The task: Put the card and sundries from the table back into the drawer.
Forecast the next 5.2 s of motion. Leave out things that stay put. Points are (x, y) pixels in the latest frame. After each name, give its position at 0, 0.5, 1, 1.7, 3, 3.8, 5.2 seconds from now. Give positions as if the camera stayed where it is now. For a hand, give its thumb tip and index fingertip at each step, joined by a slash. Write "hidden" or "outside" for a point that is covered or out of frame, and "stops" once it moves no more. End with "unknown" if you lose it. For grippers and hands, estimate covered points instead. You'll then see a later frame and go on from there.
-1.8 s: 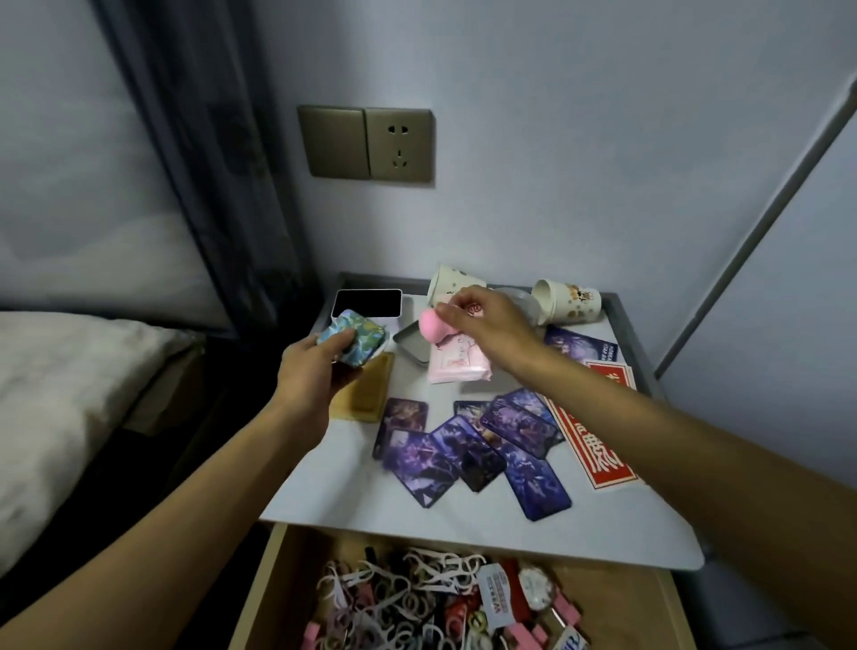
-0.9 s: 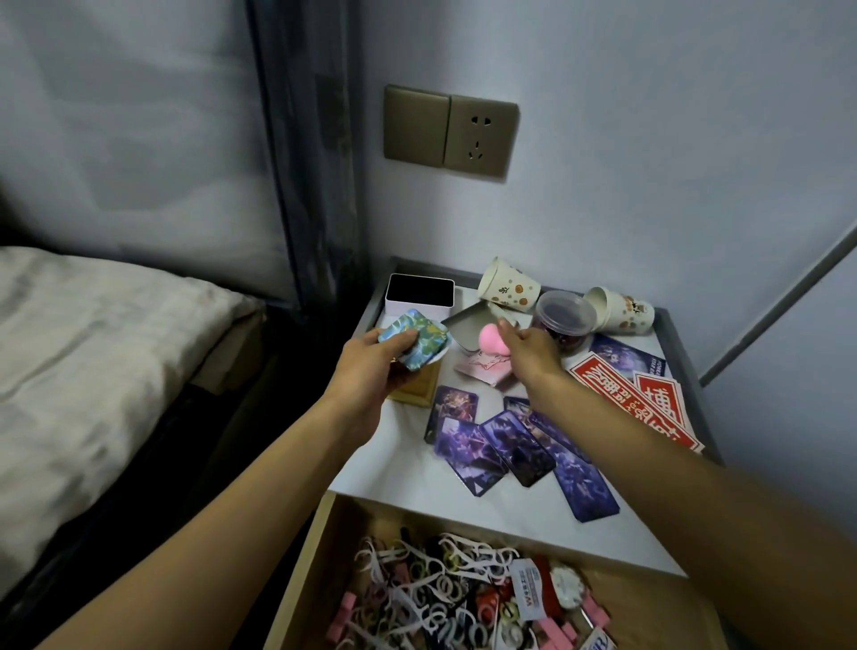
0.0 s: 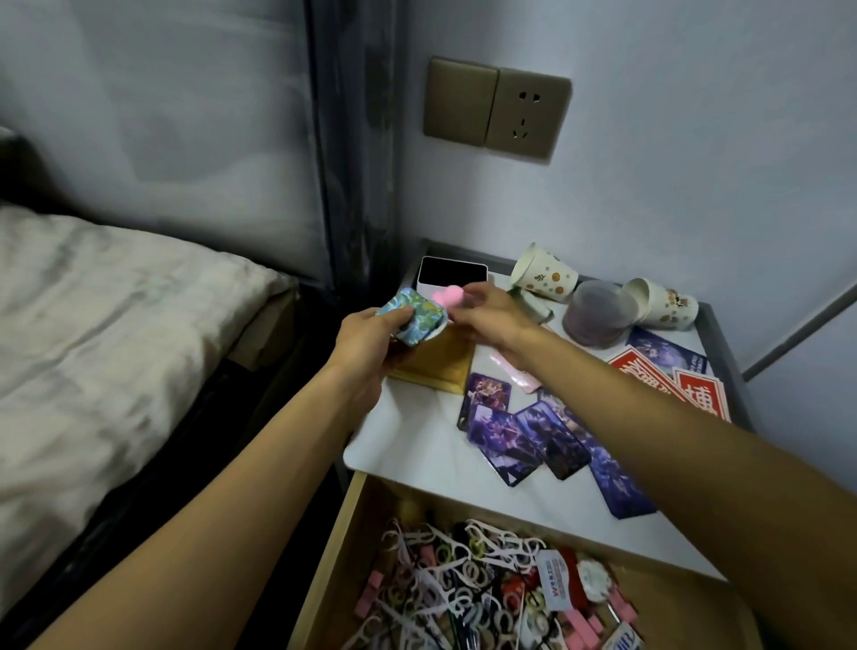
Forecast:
green-blue square badge: (414, 316) (418, 365) (378, 448) (387, 449) stops
round anime badge: (458, 363) (449, 378) (421, 403) (425, 396) (414, 394) stops
pile of mini hangers, hair ties and clips: (482, 590) (482, 590) (482, 590) (482, 590) (515, 617) (539, 648) outside
left hand: (412, 310)/(416, 312) (423, 359)/(429, 358) (393, 434)/(400, 417) (404, 428)/(404, 386) (378, 521)/(350, 515) (372, 521)/(345, 522) (375, 522)/(346, 528)
right hand: (447, 313)/(459, 293) (447, 356)/(436, 354) (423, 394)/(415, 369) (450, 409)/(442, 387) (429, 619)/(437, 590) (497, 594)/(504, 582) (419, 648)/(414, 626)

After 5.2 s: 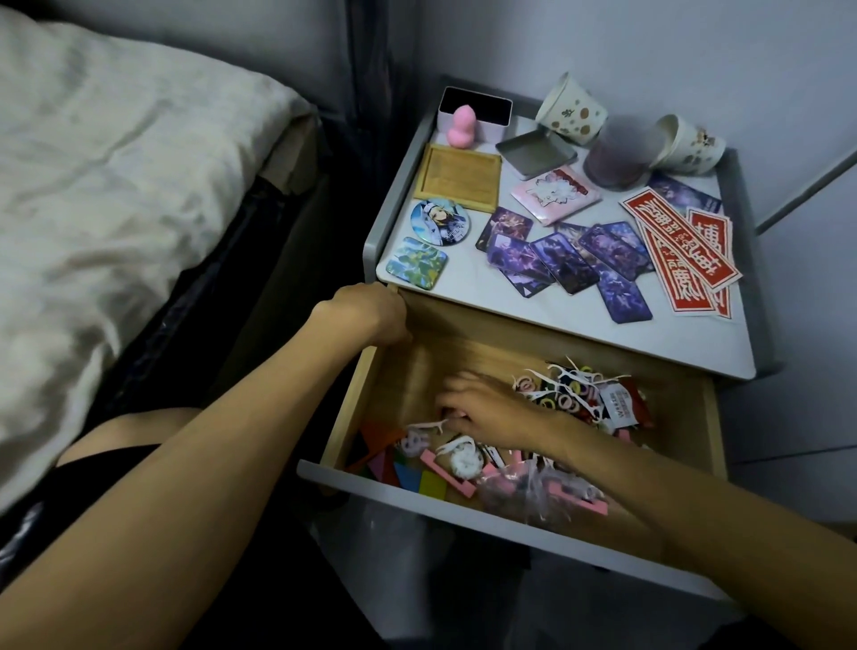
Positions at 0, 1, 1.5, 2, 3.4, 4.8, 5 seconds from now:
white rectangular tin box: (475, 111) (475, 111) (475, 111) (475, 111) (462, 103) (513, 232) (517, 232)
pile of mini hangers, hair ties and clips: (542, 436) (563, 452) (569, 445) (574, 452) (582, 435) stops
left hand: (406, 330)/(382, 332) (402, 332)/(381, 332) (401, 333)/(379, 333) (412, 329)/(385, 325) (419, 115)/(428, 119) (508, 248)/(516, 234) (512, 242)/(515, 229)
right hand: (443, 425)/(438, 412) (540, 399)/(551, 402) (484, 442)/(488, 434) (509, 394)/(506, 370) (475, 127)/(485, 120) (606, 278)/(633, 225) (600, 305)/(620, 271)

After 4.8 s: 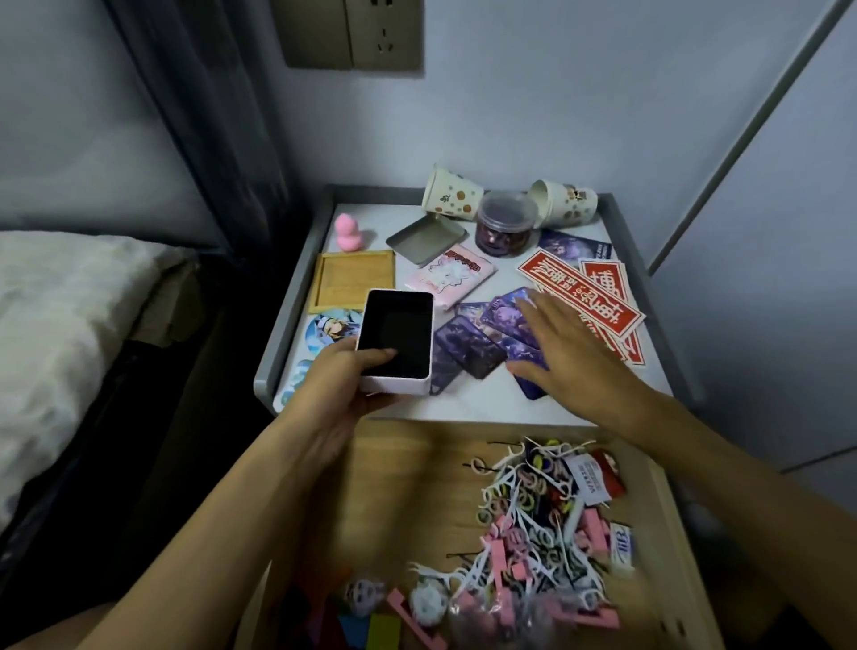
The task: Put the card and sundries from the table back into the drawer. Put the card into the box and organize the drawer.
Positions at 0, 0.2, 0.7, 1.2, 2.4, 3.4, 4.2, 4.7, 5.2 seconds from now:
white rectangular tin box: (396, 339) (403, 336) (414, 344) (416, 346) (429, 359) (460, 383) (464, 388) (452, 385) (463, 390)
purple character card: (509, 319) (509, 331) (528, 355) (561, 379) (562, 341) (501, 377) (500, 379) (503, 386) (460, 390)
blue-violet character card: (528, 375) (528, 375) (528, 370) (529, 366) (512, 338) (465, 393) (459, 392) (450, 392) hidden
left hand: (394, 356)/(400, 341) (397, 350)/(401, 333) (407, 357)/(414, 343) (410, 360)/(418, 345) (420, 348)/(433, 347) (460, 374)/(465, 365) (460, 373)/(470, 372) (450, 369)/(460, 366) (459, 377)/(462, 373)
right hand: (508, 356)/(522, 296) (514, 380)/(527, 339) (522, 390)/(554, 343) (558, 424)/(579, 385) (546, 338)/(538, 339) (487, 373)/(484, 367) (487, 371)/(481, 365) (496, 346)/(488, 367) (465, 370)/(478, 375)

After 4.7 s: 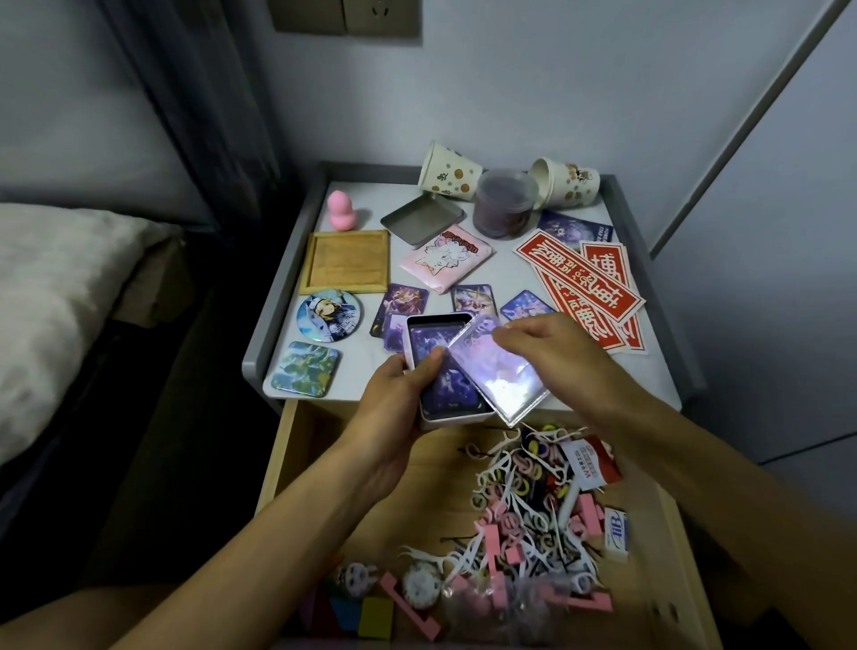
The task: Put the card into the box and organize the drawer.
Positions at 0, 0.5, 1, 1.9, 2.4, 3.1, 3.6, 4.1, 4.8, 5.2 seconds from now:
white rectangular tin box: (447, 369) (458, 373) (380, 328) (356, 302) (336, 297) (385, 323) (417, 354) (452, 364) (446, 366) (298, 296)
purple character card: (499, 370) (455, 373) (379, 328) (354, 302) (334, 297) (382, 322) (415, 356) hidden hidden hidden
light blue character card: (526, 308) (526, 308) (526, 308) (515, 305) (455, 305) (502, 228) (525, 293) (479, 336) (438, 364) (278, 290)
pink-orange character card: (473, 300) (473, 300) (473, 300) (473, 300) (464, 335) (473, 246) (482, 312) (440, 365) hidden hidden
dark purple character card: hidden hidden (481, 360) (504, 366) stops
left hand: (445, 352)/(455, 349) (454, 360)/(458, 357) (378, 317)/(387, 316) (351, 288)/(362, 286) (329, 285)/(343, 281) (381, 308)/(390, 308) (408, 336)/(423, 340) (443, 347)/(454, 345) (442, 354)/(449, 346) (290, 288)/(310, 282)
right hand: (493, 329)/(484, 351) (461, 354)/(474, 359) (475, 394)/(475, 342) (519, 309)/(541, 300) (451, 318)/(489, 295) (505, 232)/(508, 226) (519, 302)/(514, 296) (469, 339)/(476, 329) (455, 343)/(466, 359) (457, 352)/(466, 335)

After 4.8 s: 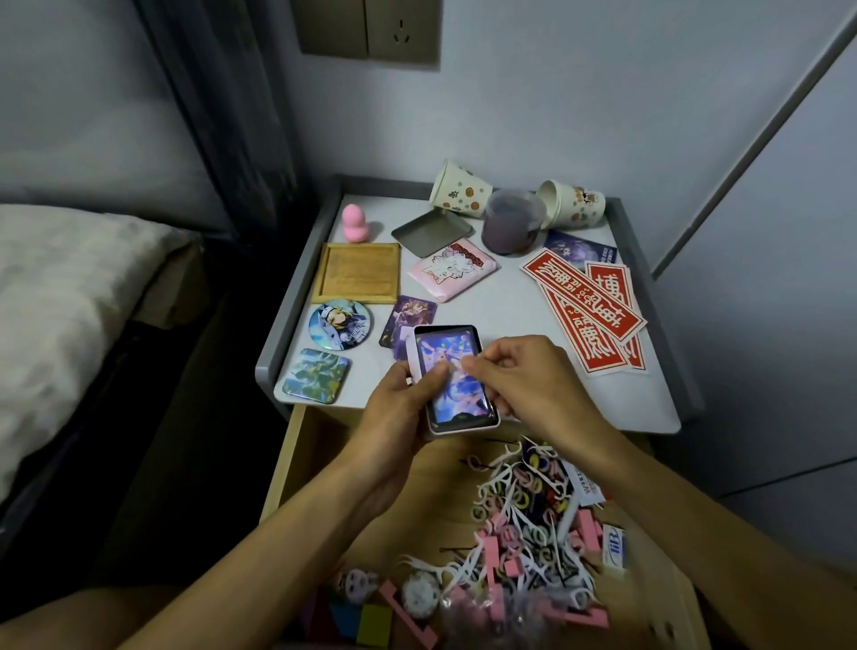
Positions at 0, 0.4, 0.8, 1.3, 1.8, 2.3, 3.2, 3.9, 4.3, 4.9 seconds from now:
white rectangular tin box: (454, 378) (314, 305) (299, 300) (300, 297) (299, 294) (300, 296) (465, 382) (453, 372) (452, 382) (359, 325)
light blue character card: (454, 377) (310, 301) (290, 295) (293, 293) (290, 290) (293, 292) hidden hidden hidden hidden
glossy violet character card: hidden (421, 344) (417, 346) (455, 310) (416, 316) (416, 311) (488, 326) (474, 358) (453, 378) (359, 323)
maroon character card: (410, 316) (410, 316) (410, 316) (410, 316) (399, 330) (408, 348) (466, 379) (440, 380) hidden hidden
left hand: (451, 367)/(457, 359) (308, 298)/(326, 292) (289, 290)/(308, 287) (291, 288)/(309, 288) (290, 286)/(310, 282) (292, 288)/(312, 286) (455, 363)/(467, 365) (446, 359)/(457, 358) (450, 369)/(457, 361) (356, 318)/(369, 313)
right hand: (463, 356)/(473, 372) (464, 365)/(474, 348) (412, 369)/(442, 320) (459, 305)/(458, 308) (407, 330)/(436, 296) (414, 345)/(440, 298) (473, 344)/(481, 320) (476, 343)/(481, 352) (448, 367)/(477, 382) (493, 409)/(520, 339)

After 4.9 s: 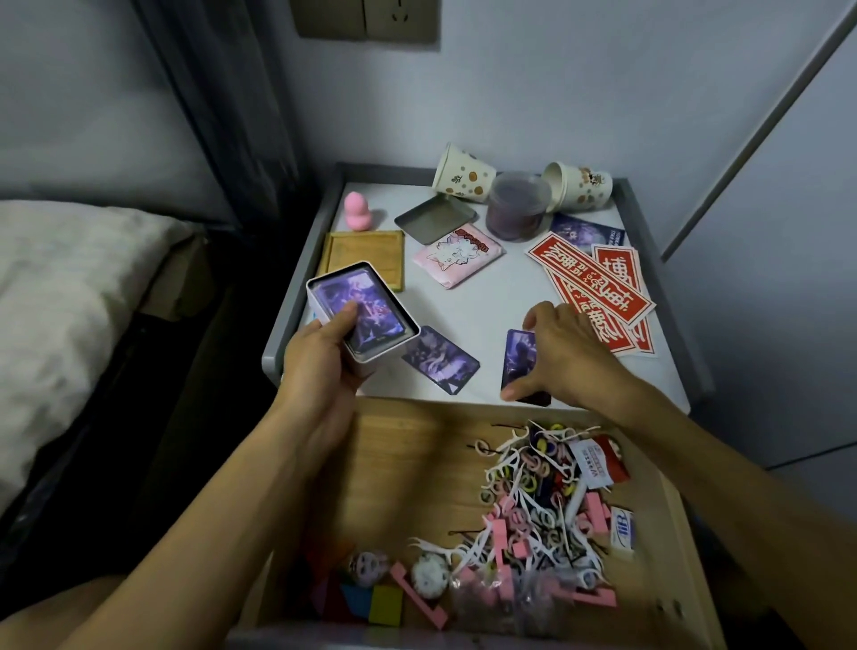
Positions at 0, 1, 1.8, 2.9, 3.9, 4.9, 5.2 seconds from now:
white rectangular tin box: (363, 314) (325, 288) (333, 295) (372, 298) (360, 301) (313, 294) (291, 285)
dark purple character card: (524, 366) (422, 355) (445, 276) (378, 286) (366, 303) (297, 289) (272, 279)
glossy violet character card: (363, 311) (321, 283) (332, 289) hidden hidden hidden hidden
purple and black character card: (442, 359) (438, 388) (383, 280) (312, 292) (300, 282) hidden hidden
left hand: (360, 306)/(372, 301) (321, 276)/(333, 271) (329, 283)/(342, 275) (360, 291)/(373, 279) (356, 290)/(377, 288) (318, 288)/(340, 277) (296, 279)/(319, 270)
right hand: (500, 395)/(526, 324) (418, 380)/(454, 333) (444, 265)/(436, 267) (367, 271)/(386, 268) (355, 351)/(353, 272) (319, 322)/(322, 266) (296, 311)/(301, 271)

